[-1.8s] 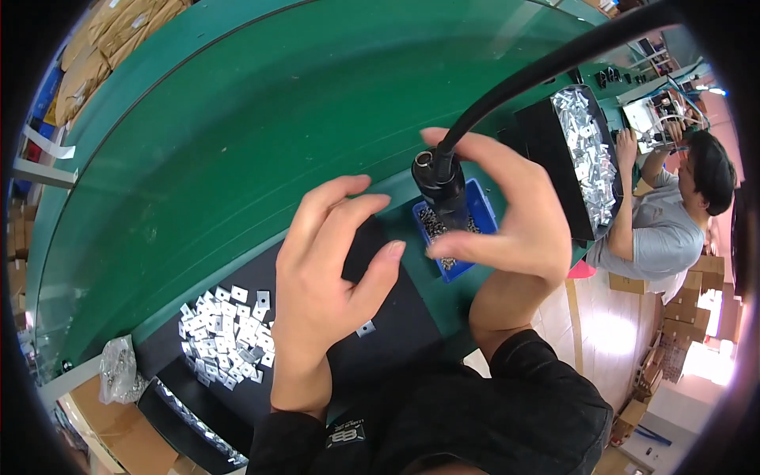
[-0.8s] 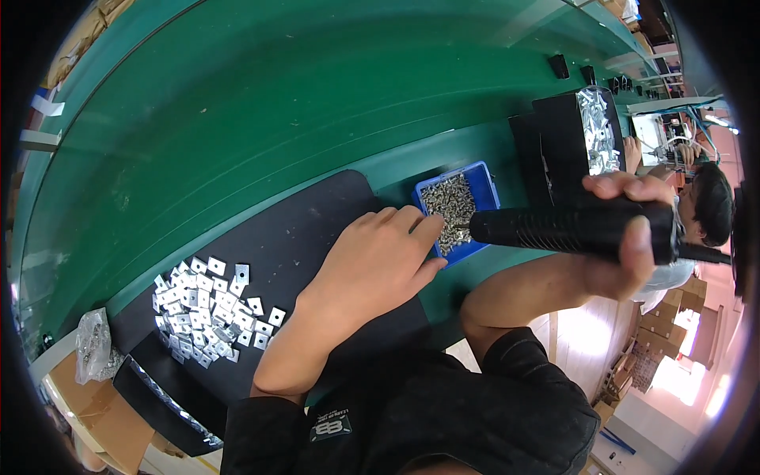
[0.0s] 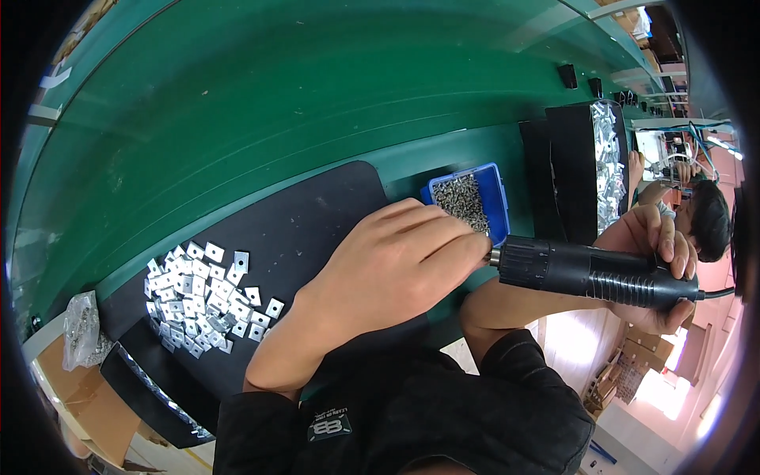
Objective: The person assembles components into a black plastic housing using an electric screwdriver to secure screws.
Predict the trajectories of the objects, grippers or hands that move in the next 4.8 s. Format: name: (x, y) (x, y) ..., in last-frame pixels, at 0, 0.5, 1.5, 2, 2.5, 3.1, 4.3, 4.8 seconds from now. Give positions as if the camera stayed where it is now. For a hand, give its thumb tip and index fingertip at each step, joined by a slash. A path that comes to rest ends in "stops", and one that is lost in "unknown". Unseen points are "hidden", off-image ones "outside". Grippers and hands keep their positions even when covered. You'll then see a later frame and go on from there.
black corded electric screwdriver: (590, 272) (594, 261) (582, 223) (582, 218) (584, 216) (588, 214) (607, 205) (607, 203)
left hand: (461, 262)/(472, 245) (459, 260)/(471, 239) (467, 277)/(467, 260) (477, 292)/(464, 271) (471, 294)/(456, 280) (477, 290)/(460, 280) (467, 283)/(480, 256) (472, 294)/(484, 266)
right hand: (678, 326)/(687, 280) (684, 329)/(708, 262) (675, 225)/(660, 185) (674, 211)/(656, 163) (673, 203)/(656, 154) (675, 201)/(656, 152) (678, 198)/(662, 160) (676, 192)/(657, 141)

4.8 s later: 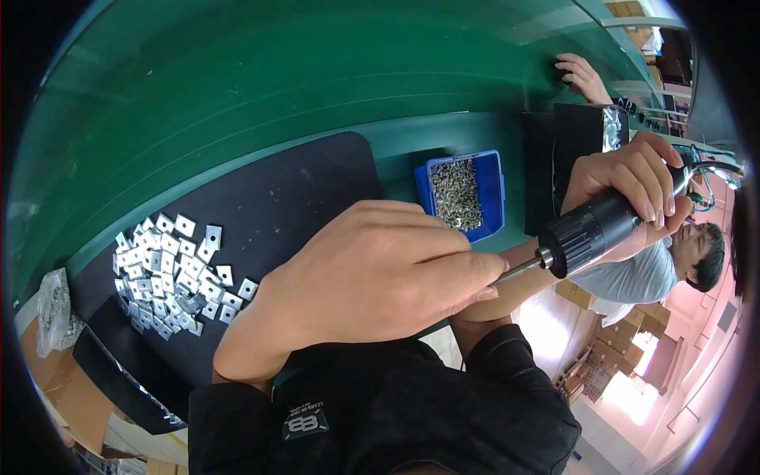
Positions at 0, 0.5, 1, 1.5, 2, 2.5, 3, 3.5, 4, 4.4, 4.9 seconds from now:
black corded electric screwdriver: (617, 214) (636, 209) (630, 212) (627, 173) (618, 150) (616, 158) (571, 161) (548, 178) (506, 122) (426, 135) (429, 157)
left hand: (472, 294)/(489, 266) (486, 272)/(473, 237) (450, 246)/(434, 235) (484, 262)/(472, 226) (494, 281)/(477, 265) (505, 312)/(477, 306) (477, 271)/(473, 260) (463, 250)/(464, 234) (380, 170)/(391, 100) (319, 215)/(267, 73) (306, 196)/(252, 90)
right hand: (686, 217)/(676, 164) (691, 236)/(687, 141) (686, 282)/(688, 157) (668, 214)/(661, 112) (666, 207)/(652, 94) (669, 229)/(627, 82) (591, 292)/(601, 105) (559, 321)/(563, 122) (461, 193)/(527, 67) (396, 226)/(443, 69) (399, 237)/(457, 81)

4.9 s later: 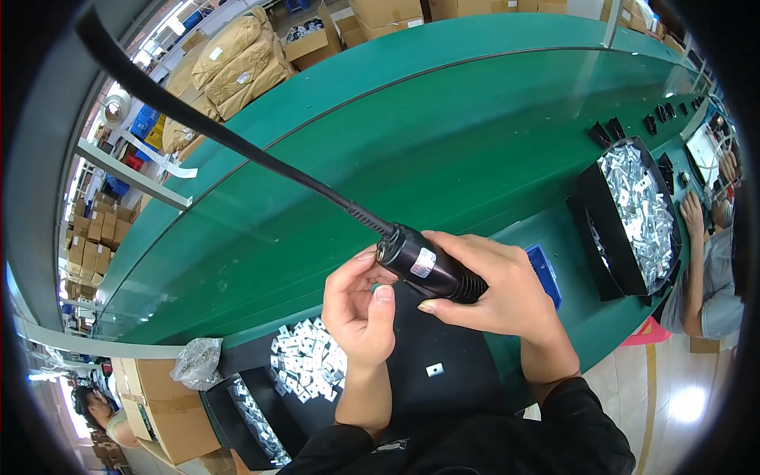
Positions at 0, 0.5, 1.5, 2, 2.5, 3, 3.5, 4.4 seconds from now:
black corded electric screwdriver: (432, 268) (446, 268) (506, 331) (503, 350) (511, 367) (514, 377) (516, 378) (471, 295)
left hand: (387, 291)/(362, 256) (414, 311)/(388, 256) (427, 404)/(461, 377) (415, 412)/(453, 386) (404, 429)/(446, 398) (423, 437)/(449, 413) (414, 432)/(447, 410) (437, 381)/(439, 330)
right hand: (432, 307)/(432, 234) (442, 308)/(437, 235) (520, 364)/(463, 308) (514, 374)/(457, 326) (521, 384)/(466, 347) (519, 394)/(466, 353) (526, 397)/(469, 346) (470, 339)/(446, 258)

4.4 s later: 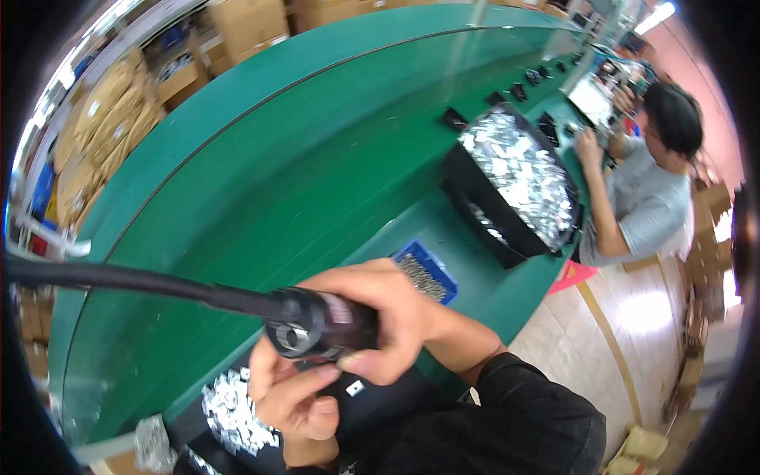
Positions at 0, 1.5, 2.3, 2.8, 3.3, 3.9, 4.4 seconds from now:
black corded electric screwdriver: (332, 325) (423, 258) (459, 241) (450, 239) (446, 244) (458, 241) (455, 239)
left hand: (332, 418)/(318, 365) (369, 376)/(379, 352) (373, 354)/(366, 345) (376, 356)/(364, 351) (383, 353)/(370, 351) (362, 346)/(352, 343) (372, 351)/(358, 349)
right hand: (348, 369)/(295, 294) (462, 334)/(338, 269) (472, 299)/(403, 216) (459, 297)/(410, 247) (455, 304)/(413, 255) (451, 294)/(420, 236) (449, 296)/(417, 240)

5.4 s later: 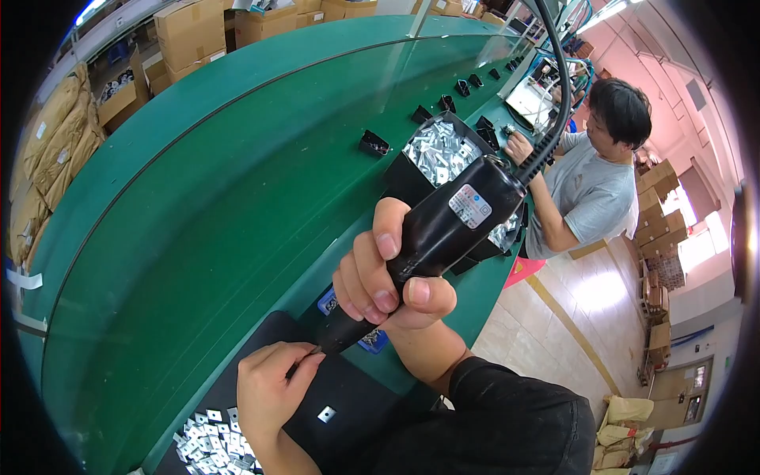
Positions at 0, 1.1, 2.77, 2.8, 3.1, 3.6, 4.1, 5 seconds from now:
black corded electric screwdriver: (423, 247) (418, 248) (397, 250) (399, 248) (412, 269) (332, 256) (446, 251) (439, 247)
left hand: (319, 358)/(310, 353) (321, 357)/(310, 353) (323, 364)/(315, 358) (323, 365)/(316, 359) (327, 375)/(320, 369) (379, 418)/(352, 401) (366, 432)/(329, 407) (379, 430)/(357, 403)
right hand: (419, 295)/(390, 244) (402, 302)/(381, 256) (365, 324)/(333, 245) (370, 326)/(329, 239) (410, 359)/(357, 190) (368, 312)/(266, 266) (486, 318)/(389, 239) (484, 323)/(391, 264)

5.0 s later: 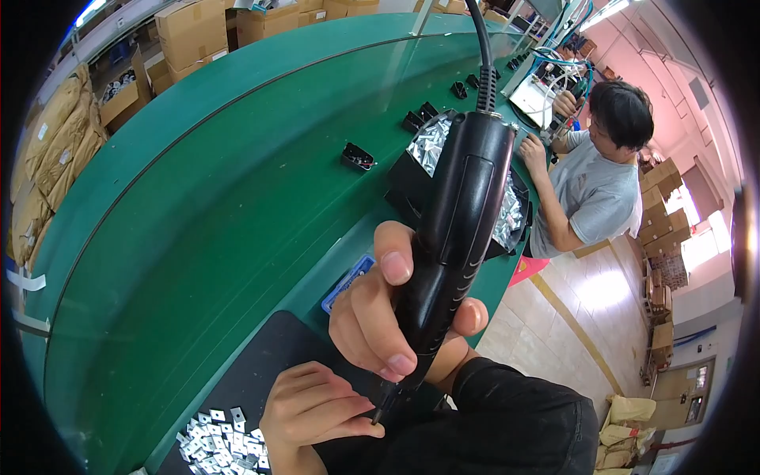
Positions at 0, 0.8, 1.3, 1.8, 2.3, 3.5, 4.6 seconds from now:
black corded electric screwdriver: (446, 249) (393, 244) (415, 247) (460, 247) (458, 245) (461, 228) (457, 230)
blue plastic tray of screws: (360, 294) (360, 294) (360, 294) (360, 294) (360, 294) (360, 304) (340, 324)
left hand: (384, 431)/(361, 404) (373, 393)/(351, 388) (374, 395)/(352, 390) (389, 421)/(366, 406) (395, 431)/(367, 414) (365, 358)/(360, 330) (336, 369)/(340, 364)
right hand: (491, 325)/(399, 267) (405, 353)/(310, 283) (430, 349)/(334, 287) (502, 329)/(421, 292) (506, 319)/(413, 275) (486, 293)/(405, 223) (481, 303)/(393, 230)

